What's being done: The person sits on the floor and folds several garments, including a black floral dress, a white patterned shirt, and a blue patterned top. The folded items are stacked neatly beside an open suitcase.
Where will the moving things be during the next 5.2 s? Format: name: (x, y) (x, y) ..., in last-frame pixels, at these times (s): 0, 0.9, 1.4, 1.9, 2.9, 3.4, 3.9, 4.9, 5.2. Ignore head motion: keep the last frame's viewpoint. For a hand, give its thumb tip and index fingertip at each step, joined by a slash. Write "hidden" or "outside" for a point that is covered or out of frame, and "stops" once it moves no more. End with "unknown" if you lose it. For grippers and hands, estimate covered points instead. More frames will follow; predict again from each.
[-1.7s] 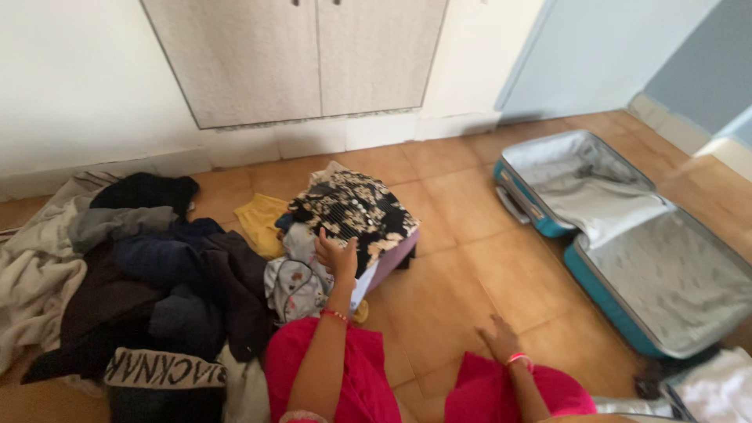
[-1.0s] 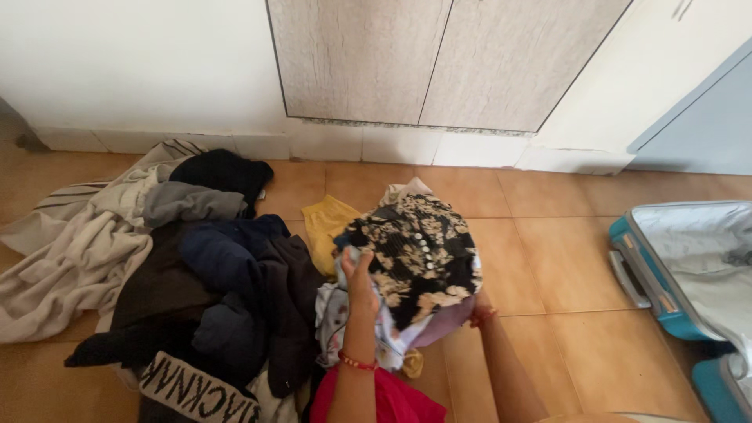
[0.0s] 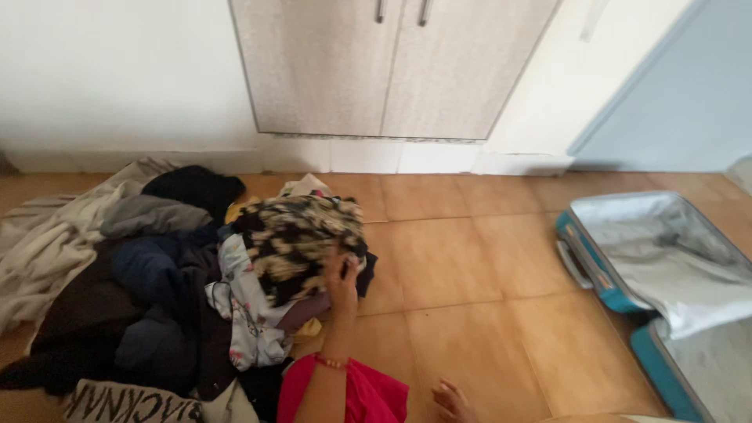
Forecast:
black floral dress: (301, 241) (554, 400) (554, 400) (554, 400) (554, 400) (546, 396) (532, 396) (485, 410) outside
left hand: (354, 253)/(355, 252) (428, 343)/(422, 339) (410, 392)/(406, 381) outside/(478, 415) outside/(457, 416) (482, 366)/(486, 346) (497, 407)/(511, 388) (448, 417)/(446, 384) outside
right hand: (445, 366)/(436, 358) outside outside outside (593, 400)/(604, 388) (571, 411)/(582, 389) outside outside outside

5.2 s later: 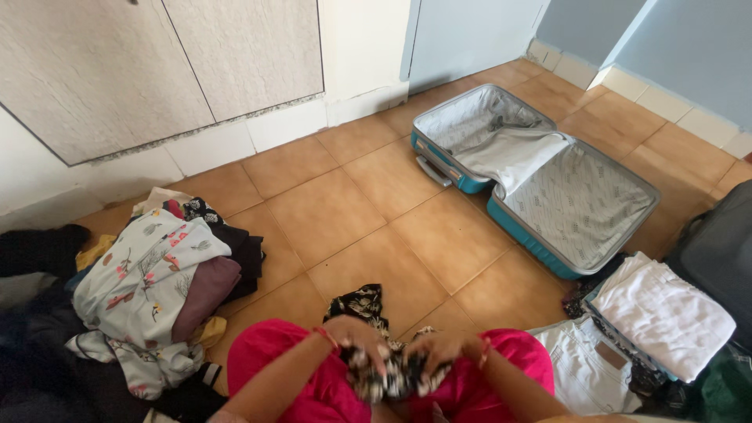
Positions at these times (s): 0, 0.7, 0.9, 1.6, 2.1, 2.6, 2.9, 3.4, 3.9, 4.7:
black floral dress: (388, 358) (397, 225) (392, 237) (395, 240) (396, 241) (400, 262) (401, 261) (400, 288) (402, 294) (386, 208)
left hand: (384, 366)/(389, 351) (289, 252)/(286, 237) (307, 280)/(302, 269) (340, 255)/(318, 230) (291, 243)/(294, 234) (314, 282)/(312, 274) (325, 295)/(323, 278) (326, 290)/(319, 286) (332, 251)/(342, 232) (291, 158)/(283, 149)
right hand: (425, 385)/(419, 373) (513, 257)/(517, 241) (486, 292)/(492, 271) (455, 300)/(455, 278) (466, 293)/(457, 282) (472, 302)/(469, 294) (463, 306)/(456, 281) (468, 289)/(467, 290) (462, 260)/(465, 238) (521, 189)/(523, 183)

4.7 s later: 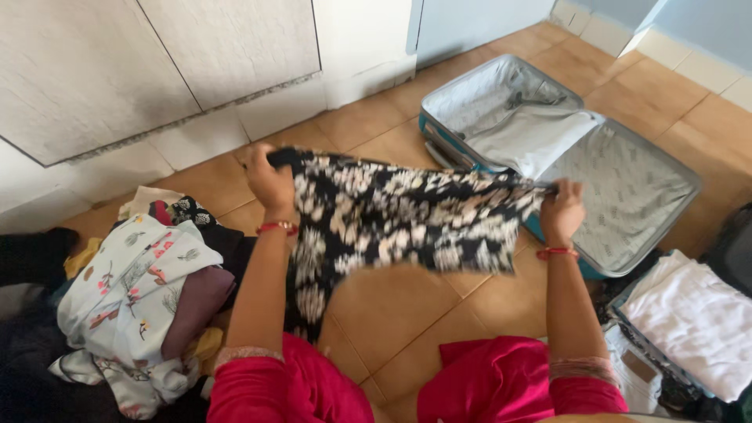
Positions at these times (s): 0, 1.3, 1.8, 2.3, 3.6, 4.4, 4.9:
black floral dress: (394, 217) (402, 251) (400, 259) (405, 276) (413, 286) (410, 284) (410, 269)
left hand: (283, 163)/(273, 153) (317, 319)/(305, 289) (314, 311)/(315, 288) (314, 316)/(309, 310) (327, 214)/(321, 220) (327, 215)/(326, 216) (306, 189)/(289, 173)
right hand: (551, 192)/(553, 185) (512, 306)/(504, 297) (486, 323)/(478, 290) (495, 318)/(496, 303) (494, 233)/(503, 223) (521, 220)/(528, 218) (521, 218)/(523, 214)

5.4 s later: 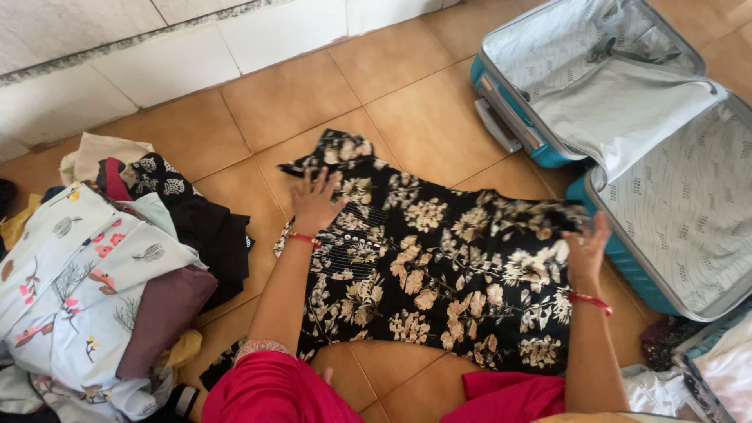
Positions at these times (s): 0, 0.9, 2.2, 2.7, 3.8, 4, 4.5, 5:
black floral dress: (432, 266) (420, 259) (420, 259) (420, 259) (422, 258) (423, 257) (427, 260) (427, 245)
left hand: (346, 200)/(336, 174) (347, 226)/(325, 202) (327, 292)/(319, 261) (306, 285)/(296, 269) (335, 285)/(327, 276) (335, 284)/(327, 275) (335, 265)/(323, 279) (315, 274)/(301, 257)
right hand: (564, 233)/(594, 212) (520, 245)/(533, 222) (513, 334)/(524, 301) (468, 327)/(469, 308) (317, 367)/(294, 346) (309, 374)/(294, 345) (324, 347)/(302, 340) (395, 326)/(403, 302)

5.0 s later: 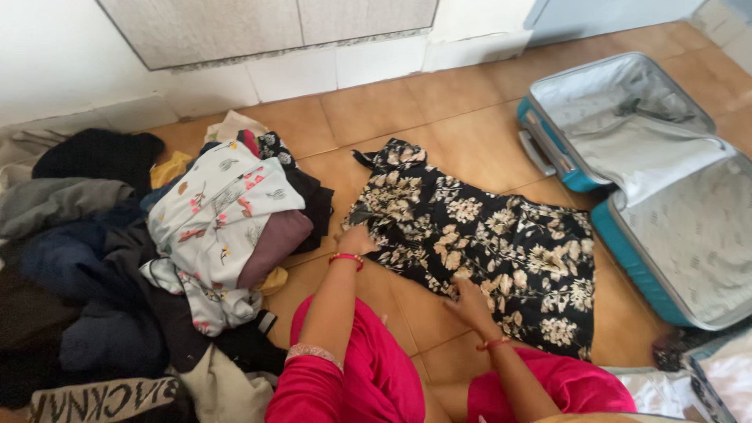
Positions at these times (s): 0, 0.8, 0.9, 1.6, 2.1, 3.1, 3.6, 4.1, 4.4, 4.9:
black floral dress: (472, 241) (454, 270) (450, 276) (445, 264) (445, 264) (455, 279) stops
left hand: (378, 247)/(365, 234) (340, 261)/(331, 258) (335, 259)/(325, 256) (355, 216)/(339, 194) (369, 252)/(371, 215) (379, 249)/(375, 238) (378, 248)/(374, 240) (379, 247)/(375, 238) (375, 238)/(374, 228) (353, 217)/(355, 216)
right hand: (444, 299)/(452, 280) (578, 341)/(581, 344) (576, 339)/(575, 339) (562, 256)/(571, 252) (561, 320)/(567, 309) (582, 288)/(587, 283) (583, 288)/(590, 283) (577, 292)/(583, 283) (585, 292)/(592, 282) (587, 278)/(593, 266)

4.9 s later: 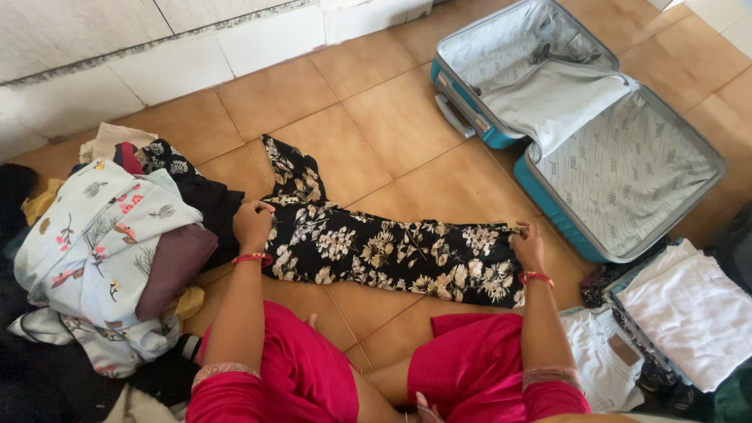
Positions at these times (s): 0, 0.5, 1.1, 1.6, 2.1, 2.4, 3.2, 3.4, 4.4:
black floral dress: (390, 253) (390, 251) (405, 255) (410, 262) (406, 264) (408, 261) (409, 263) (408, 261) (415, 254)
left hand: (268, 210)/(271, 209) (277, 226)/(276, 213) (307, 232)/(295, 221) (331, 234)/(331, 224) (322, 255)/(320, 236) (318, 244)/(319, 235) (301, 229)/(303, 226) (298, 225)/(299, 224) (303, 240)/(293, 227)
right hand: (511, 229)/(516, 216) (500, 260)/(508, 259) (468, 250)/(482, 229) (397, 238)/(397, 229) (356, 239)/(347, 231) (387, 201)/(384, 191) (397, 233)/(394, 226) (396, 190)/(397, 186) (423, 253)/(407, 241)

